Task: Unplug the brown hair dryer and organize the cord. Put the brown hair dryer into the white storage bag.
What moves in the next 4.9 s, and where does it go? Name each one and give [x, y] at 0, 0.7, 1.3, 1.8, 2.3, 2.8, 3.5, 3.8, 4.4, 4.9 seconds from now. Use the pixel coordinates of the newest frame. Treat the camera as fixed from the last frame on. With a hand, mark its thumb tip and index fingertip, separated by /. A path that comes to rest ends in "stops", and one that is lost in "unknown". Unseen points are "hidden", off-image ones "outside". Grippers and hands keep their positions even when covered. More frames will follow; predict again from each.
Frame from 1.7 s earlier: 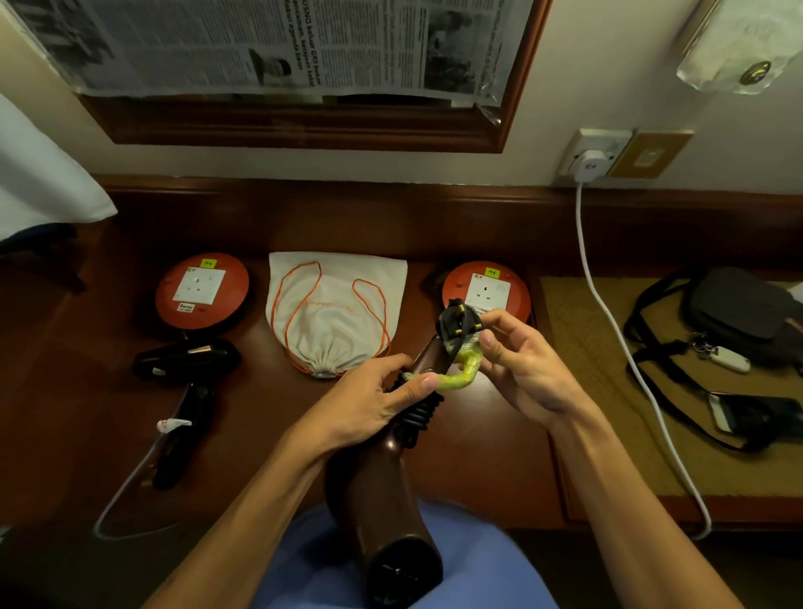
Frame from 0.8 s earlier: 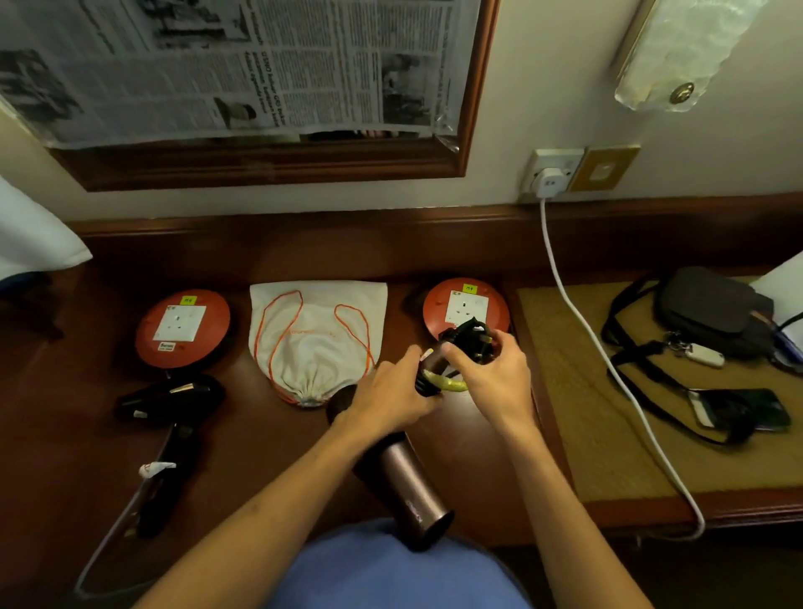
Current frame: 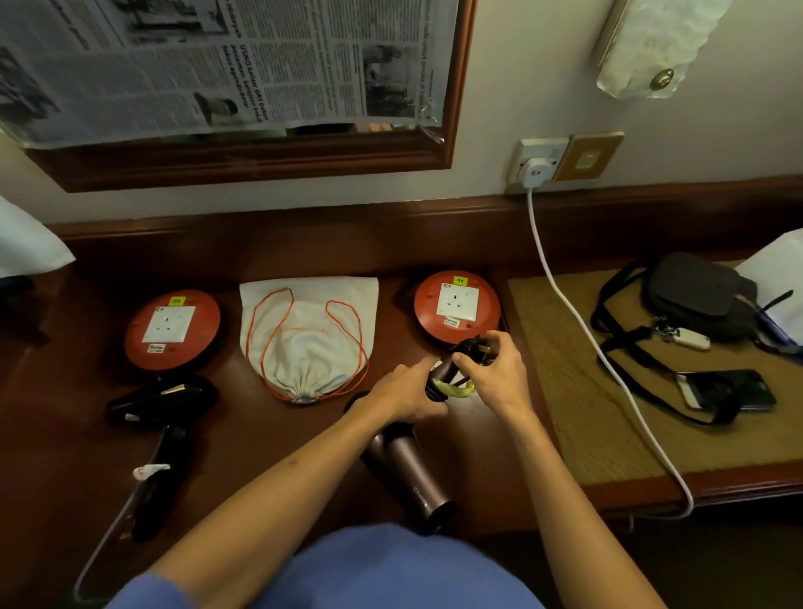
brown hair dryer: [395, 439] [445, 373] [459, 383] [456, 369] [431, 374] stops
white drawstring storage bag: [307, 334] [307, 334] [307, 334] [306, 323] [301, 325] [288, 315] [277, 330] [278, 328] [283, 322] [282, 290]
left hand: [449, 410]/[436, 376] [461, 417]/[488, 407] [408, 384]/[431, 357] [342, 385]/[342, 362] [296, 395]/[292, 390] [292, 368]/[278, 352] [246, 345]/[247, 337] [249, 323]/[242, 315] [211, 336]/[236, 298] [182, 281]/[197, 263]
right hand: [457, 356]/[483, 334] [475, 450]/[487, 437] [462, 459]/[470, 450] [464, 419]/[474, 404] [314, 400]/[315, 395] [295, 364]/[294, 355] [291, 375]/[287, 362] [260, 358]/[276, 354] [340, 304]/[328, 299] [351, 254]/[347, 271]

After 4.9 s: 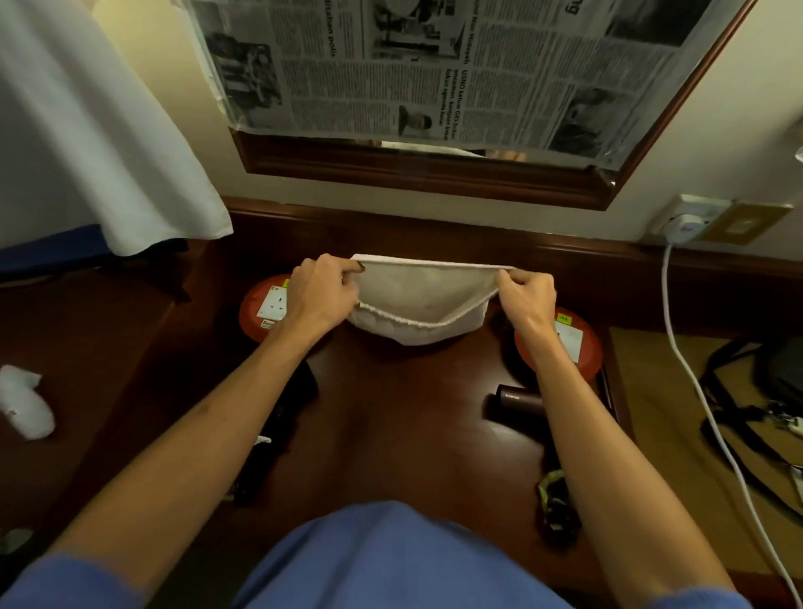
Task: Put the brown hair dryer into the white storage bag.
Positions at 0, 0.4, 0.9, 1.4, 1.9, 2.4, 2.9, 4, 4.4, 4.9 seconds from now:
brown hair dryer: [532, 409] [532, 409] [532, 409] [577, 426] [589, 428] [536, 464] [507, 451] [511, 405] [512, 391] [513, 418]
white drawstring storage bag: [420, 299] [430, 311] [420, 373] [420, 383] [425, 380] [435, 370] [445, 375] [473, 394] [482, 394] [481, 384]
left hand: [345, 274]/[356, 259] [343, 306]/[352, 286] [342, 418]/[355, 422] [411, 446]/[416, 422] [447, 410]/[442, 411] [500, 382]/[492, 380] [490, 407]/[484, 403] [544, 394]/[539, 392] [537, 362]/[533, 361] [538, 400]/[536, 397]
right hand: [500, 278]/[491, 293] [527, 331]/[515, 321] [498, 420]/[497, 416] [552, 473]/[582, 443] [575, 471]/[603, 446] [569, 527]/[557, 473] [535, 494]/[523, 444] [499, 419]/[503, 402] [507, 448]/[506, 398] [512, 424]/[507, 401]

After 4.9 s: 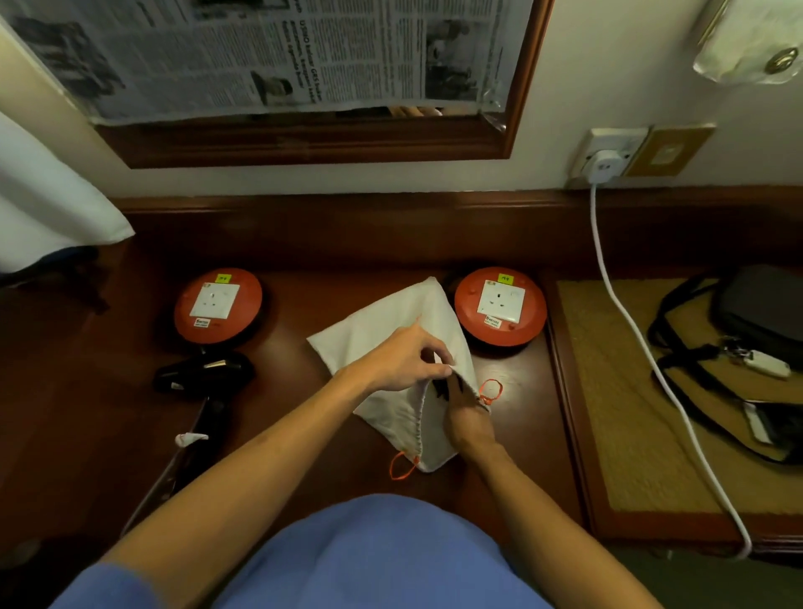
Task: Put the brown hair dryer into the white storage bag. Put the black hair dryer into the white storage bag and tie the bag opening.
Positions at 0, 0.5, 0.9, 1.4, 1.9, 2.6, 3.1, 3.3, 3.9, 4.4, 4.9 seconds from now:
black hair dryer: [211, 392] [211, 392] [211, 392] [211, 392] [211, 392] [211, 392] [213, 390] [217, 391] [247, 408] [344, 390] [377, 446]
white drawstring storage bag: [390, 358] [390, 373] [373, 376] [367, 364] [366, 357] [341, 346] [315, 364] [315, 364] [315, 364] [315, 364] [342, 361]
left hand: [449, 367]/[450, 364] [381, 392]/[368, 380] [360, 436]/[340, 393] [387, 442]/[352, 376] [379, 433]/[349, 364] [332, 409]/[319, 348] [218, 457]/[186, 431] [209, 457]/[197, 432] [224, 466]/[229, 454] [312, 457]/[319, 443] [315, 433]/[317, 430]
right hand: [448, 392]/[445, 370] [494, 407]/[479, 398] [429, 415]/[422, 386] [397, 357]/[398, 323] [394, 363]/[402, 324] [372, 387]/[380, 350] [335, 454]/[346, 424] [329, 452]/[340, 427] [243, 420]/[239, 428] [344, 409]/[339, 408] [373, 473]/[377, 452]

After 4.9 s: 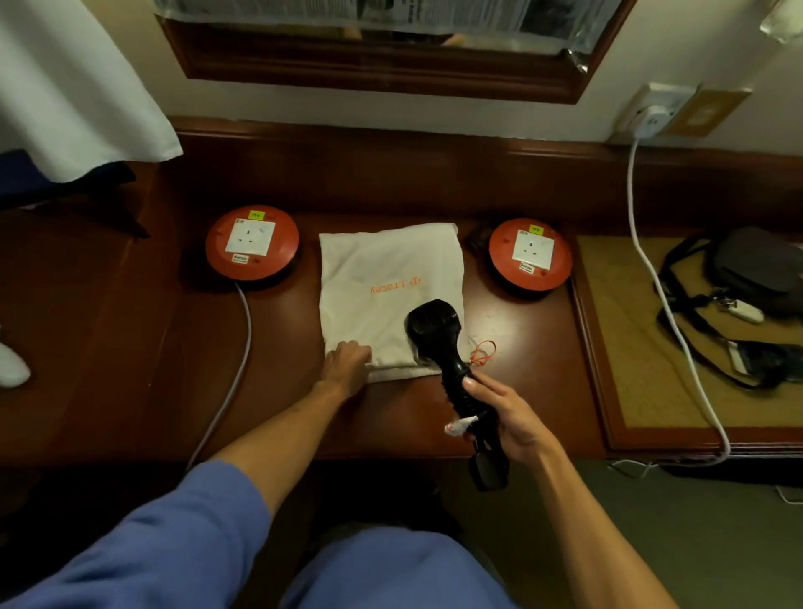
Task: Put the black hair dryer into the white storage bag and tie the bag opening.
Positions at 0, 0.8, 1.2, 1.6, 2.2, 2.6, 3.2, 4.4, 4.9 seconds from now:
black hair dryer: [450, 367] [413, 329] [403, 312] [386, 297] [372, 306] [378, 334] [392, 347] hidden hidden
white drawstring storage bag: [390, 299] [402, 281] [414, 281] [410, 274] [395, 269] [393, 271] [393, 275] stops
left hand: [366, 365]/[365, 363] [356, 295]/[354, 289] [375, 258]/[374, 253] [382, 249]/[379, 251] [359, 285]/[357, 285] [361, 297]/[358, 298] [366, 327]/[366, 327] [387, 336]/[373, 339] [328, 367]/[321, 379]
right hand: [459, 385]/[449, 372] [423, 356]/[425, 327] [411, 348]/[418, 325] [373, 316]/[384, 300] [352, 310]/[359, 303] [378, 374]/[386, 337] [397, 358]/[411, 345] [468, 349]/[463, 355] [480, 362]/[478, 377]

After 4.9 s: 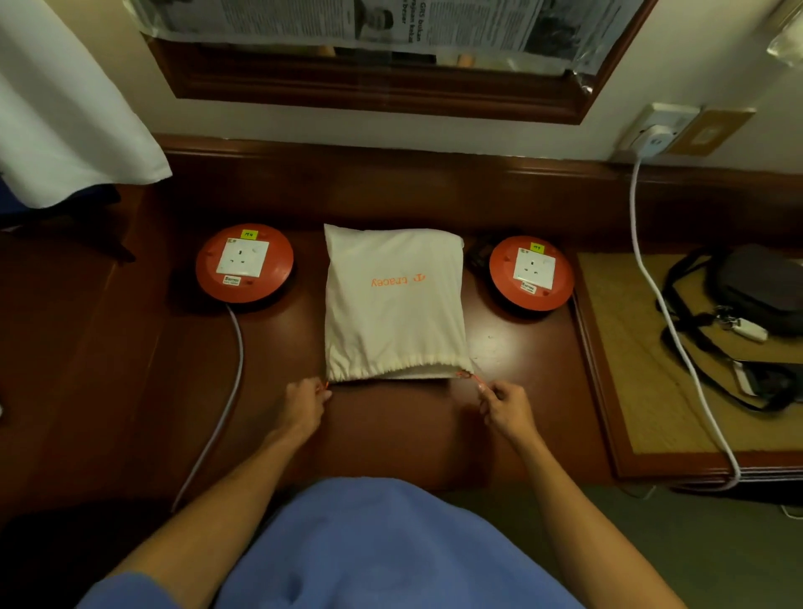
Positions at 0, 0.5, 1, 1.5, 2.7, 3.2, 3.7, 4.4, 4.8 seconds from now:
white drawstring storage bag: [395, 303] [399, 307] [409, 320] [403, 313] [407, 276] [408, 273] [407, 281] [409, 301] [411, 294]
left hand: [325, 394]/[318, 407] [221, 408]/[220, 407] [357, 427]/[338, 399] [389, 397]/[387, 409] [383, 316]/[356, 340] [342, 276]/[324, 301] [335, 264]/[311, 290] [335, 302]/[320, 333] [321, 298]/[278, 320]
right hand: [484, 388]/[482, 404] [553, 390]/[554, 397] [505, 406]/[508, 384] [433, 385]/[439, 386] [421, 317]/[455, 339] [474, 278]/[492, 303] [500, 266]/[512, 293] [501, 324]/[504, 327] [514, 305]/[520, 314]

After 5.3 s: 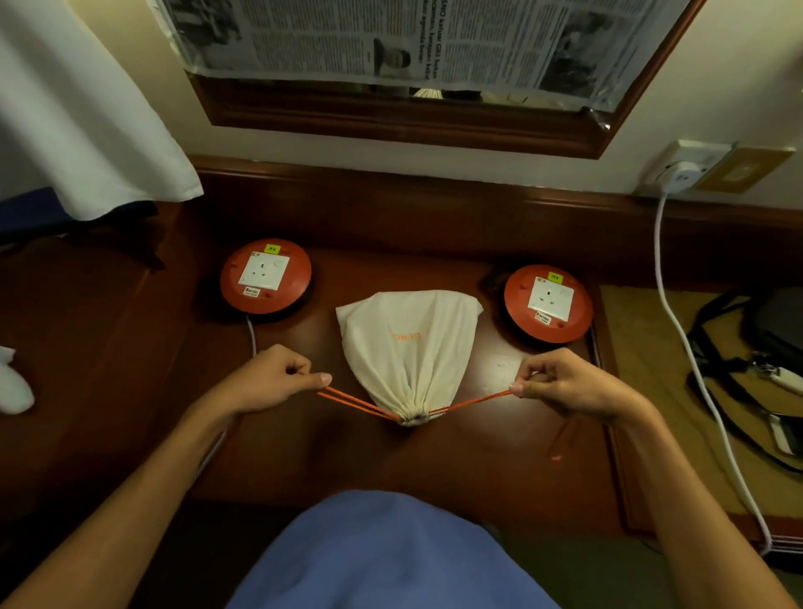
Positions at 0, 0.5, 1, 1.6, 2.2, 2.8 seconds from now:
white drawstring storage bag: [409, 349] [405, 368] [405, 371] [412, 366] [409, 352] [397, 295]
left hand: [331, 381]/[292, 389] [364, 346]/[362, 351] [377, 303]/[357, 286] [404, 362]/[382, 333] [386, 374]/[379, 337] [379, 311]/[374, 276]
right hand: [510, 388]/[518, 396] [475, 330]/[480, 334] [445, 309]/[453, 291] [425, 340]/[441, 312] [424, 373]/[443, 343] [408, 313]/[427, 289]

